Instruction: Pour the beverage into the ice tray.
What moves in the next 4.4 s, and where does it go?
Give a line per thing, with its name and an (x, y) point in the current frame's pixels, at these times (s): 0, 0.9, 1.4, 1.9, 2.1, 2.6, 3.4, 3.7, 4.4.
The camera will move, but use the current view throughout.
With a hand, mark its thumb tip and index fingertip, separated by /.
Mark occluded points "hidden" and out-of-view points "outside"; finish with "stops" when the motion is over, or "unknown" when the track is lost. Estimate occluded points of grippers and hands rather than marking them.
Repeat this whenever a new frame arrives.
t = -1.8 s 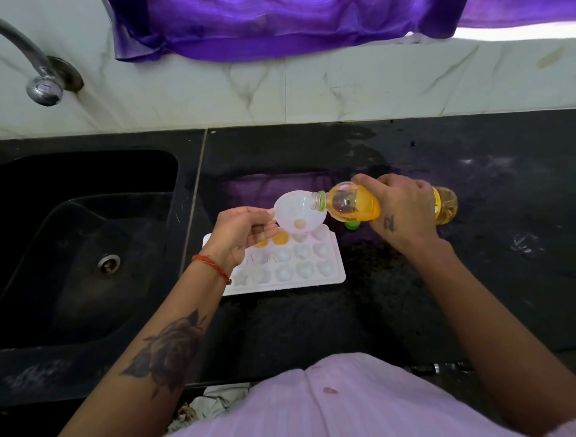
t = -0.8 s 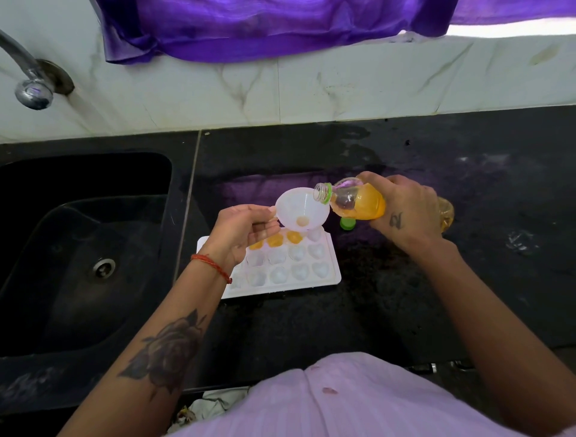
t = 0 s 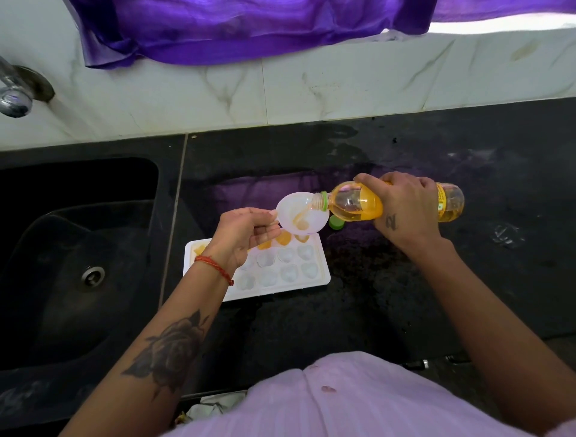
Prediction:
clear plastic beverage bottle with yellow label: (392, 202) (312, 202) (259, 220) (273, 225) (275, 224) (274, 223) (301, 223) (305, 222) (306, 222)
small white plastic funnel: (302, 214) (238, 224) (182, 249) (187, 254) (188, 255) (187, 254) (206, 247) (210, 247) (214, 243)
left hand: (276, 217)/(276, 216) (208, 235)/(209, 233) (151, 263)/(151, 262) (158, 266)/(158, 264) (158, 267)/(157, 265) (157, 268)/(156, 267) (177, 259)/(177, 257) (182, 258)/(182, 258) (184, 254)/(184, 253)
right hand: (373, 211)/(361, 175) (301, 222)/(288, 176) (253, 242)/(232, 194) (264, 235)/(238, 203) (267, 232)/(238, 202) (264, 228)/(236, 199) (290, 227)/(265, 196) (293, 226)/(266, 195) (292, 231)/(271, 195)

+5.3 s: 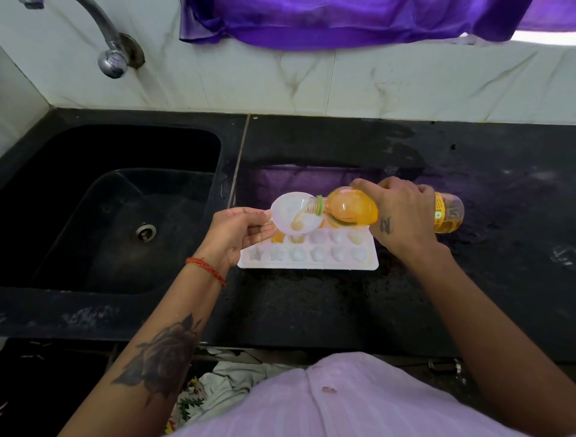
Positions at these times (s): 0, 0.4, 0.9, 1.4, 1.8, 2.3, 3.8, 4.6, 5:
clear plastic beverage bottle with yellow label: (390, 209) (392, 211) (416, 217) (417, 215) (428, 217) (446, 224) (469, 231) (416, 215) (351, 209)
small white plastic funnel: (297, 214) (301, 210) (320, 213) (320, 213) (334, 209) (345, 214) (365, 216) (334, 211) (260, 220)
left hand: (269, 219)/(270, 217) (273, 214)/(274, 213) (293, 215)/(293, 214) (294, 215)/(294, 213) (305, 211)/(306, 209) (319, 213)/(319, 213) (338, 215)/(339, 214) (306, 212)/(307, 212) (229, 223)/(231, 223)
right hand: (367, 213)/(357, 177) (371, 215)/(364, 178) (397, 220)/(385, 181) (397, 219)/(386, 180) (406, 222)/(400, 181) (422, 226)/(414, 186) (440, 230)/(436, 190) (397, 229)/(393, 180) (338, 228)/(327, 176)

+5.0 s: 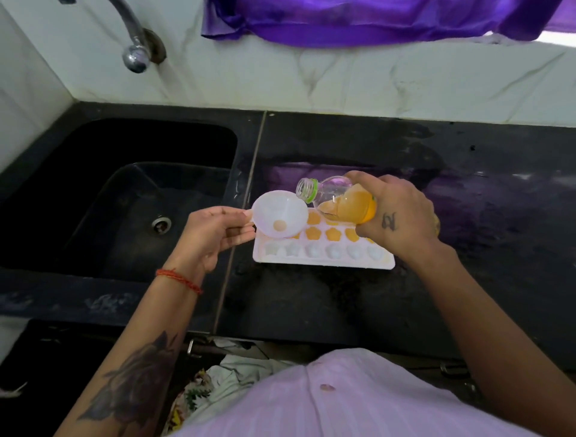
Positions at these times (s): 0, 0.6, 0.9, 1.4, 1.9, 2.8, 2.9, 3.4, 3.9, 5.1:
clear plastic beverage bottle with yellow label: (371, 206) (354, 215) (363, 215) (364, 213) (364, 216) (387, 223) (387, 224) (387, 223) (405, 224) (419, 230)
small white plastic funnel: (279, 214) (268, 228) (270, 228) (271, 228) (270, 226) (291, 226) (291, 226) (291, 226) (307, 222) (320, 224)
left hand: (248, 216)/(250, 216) (240, 231)/(241, 230) (242, 230)/(243, 229) (241, 231)/(243, 229) (242, 229)/(243, 227) (260, 228)/(261, 227) (261, 228)/(261, 227) (261, 228)/(262, 227) (277, 223)/(277, 223) (290, 224)/(289, 223)
right hand: (357, 225)/(348, 173) (341, 226)/(326, 183) (346, 220)/(330, 184) (349, 216)/(330, 181) (348, 225)/(333, 183) (372, 226)/(352, 188) (370, 227)/(350, 189) (371, 228)/(351, 188) (388, 231)/(374, 186) (398, 238)/(388, 193)

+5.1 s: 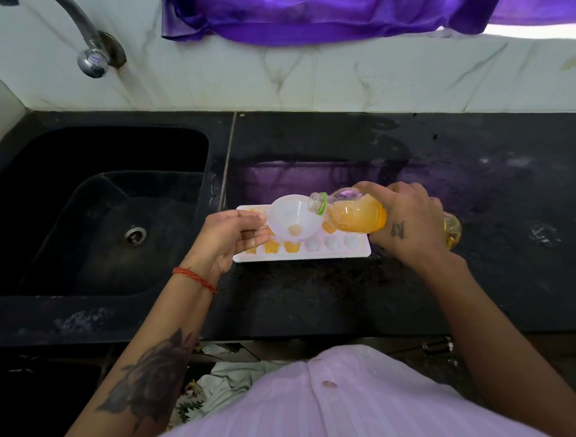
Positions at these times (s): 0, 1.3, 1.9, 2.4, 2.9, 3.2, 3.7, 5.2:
clear plastic beverage bottle with yellow label: (389, 216) (416, 224) (441, 229) (438, 226) (445, 222) (462, 230) (464, 230) (352, 131)
small white plastic funnel: (295, 218) (320, 220) (340, 222) (339, 222) (350, 214) (360, 219) (360, 221) (296, 154)
left hand: (265, 221)/(265, 220) (290, 221)/(289, 221) (312, 220)/(311, 221) (310, 221)/(308, 221) (320, 213)/(320, 213) (331, 215)/(331, 216) (332, 218)/(331, 218) (274, 166)/(274, 165)
right hand: (370, 225)/(357, 183) (393, 228)/(383, 187) (415, 232)/(408, 192) (412, 230)/(405, 190) (420, 227)/(417, 184) (433, 233)/(428, 195) (433, 234)/(426, 194) (332, 140)/(356, 105)

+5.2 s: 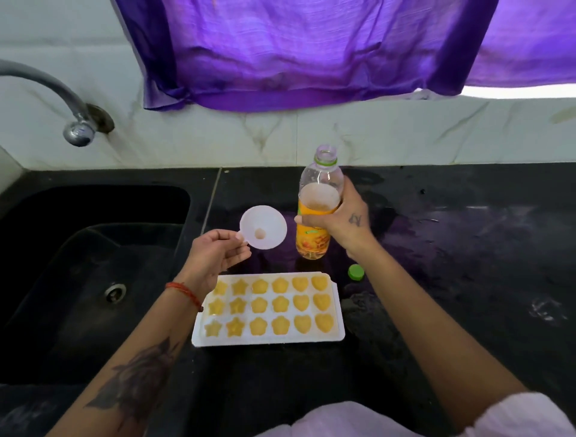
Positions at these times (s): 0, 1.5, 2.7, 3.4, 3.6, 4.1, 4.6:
clear plastic beverage bottle with yellow label: (318, 207) (305, 217) (302, 219) stops
small white plastic funnel: (263, 227) (245, 226) stops
green bottle cap: (356, 272) (310, 159) (304, 164) (304, 163) (307, 165) (301, 167) (301, 175)
left hand: (242, 238)/(242, 238) (332, 204)/(314, 173) (329, 208)/(313, 174) (330, 209)/(313, 175) (330, 213)/(313, 175) (327, 216)/(313, 175) (326, 223)/(309, 167)
right hand: (295, 218)/(322, 179) (308, 164)/(298, 152) (300, 167)/(303, 153) (296, 163)/(318, 160) (301, 169)/(303, 152) (301, 171)/(292, 153) (301, 157)/(311, 149)

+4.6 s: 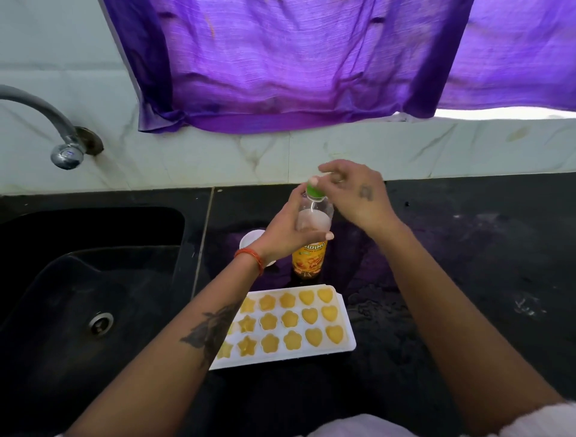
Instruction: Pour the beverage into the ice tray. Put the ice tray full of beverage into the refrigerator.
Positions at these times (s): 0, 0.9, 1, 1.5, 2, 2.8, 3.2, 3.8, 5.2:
clear plastic beverage bottle with yellow label: (311, 234) (313, 180) (311, 165) (303, 163) (303, 163) (303, 163) (303, 163) (303, 163) hidden
small white plastic funnel: (253, 241) (259, 247) (258, 245) (257, 225) (268, 223) (250, 189) (251, 190) (239, 200) hidden
green bottle cap: (315, 190) (323, 132) (320, 119) (307, 122) (306, 121) (306, 121) (306, 121) (306, 121) hidden
left hand: (334, 235)/(313, 183) (247, 241)/(248, 240) (244, 239)/(247, 238) (242, 223)/(244, 221) (254, 219)/(256, 222) (251, 182)/(245, 181) (254, 190)/(243, 176) (200, 341)/(208, 334) unknown
right hand: (311, 174)/(317, 167) (298, 206)/(321, 187) (296, 189)/(319, 173) (295, 189)/(319, 177) (280, 222)/(276, 212) (309, 237)/(309, 221) (319, 255)/(319, 240) (321, 307)/(325, 283) unknown

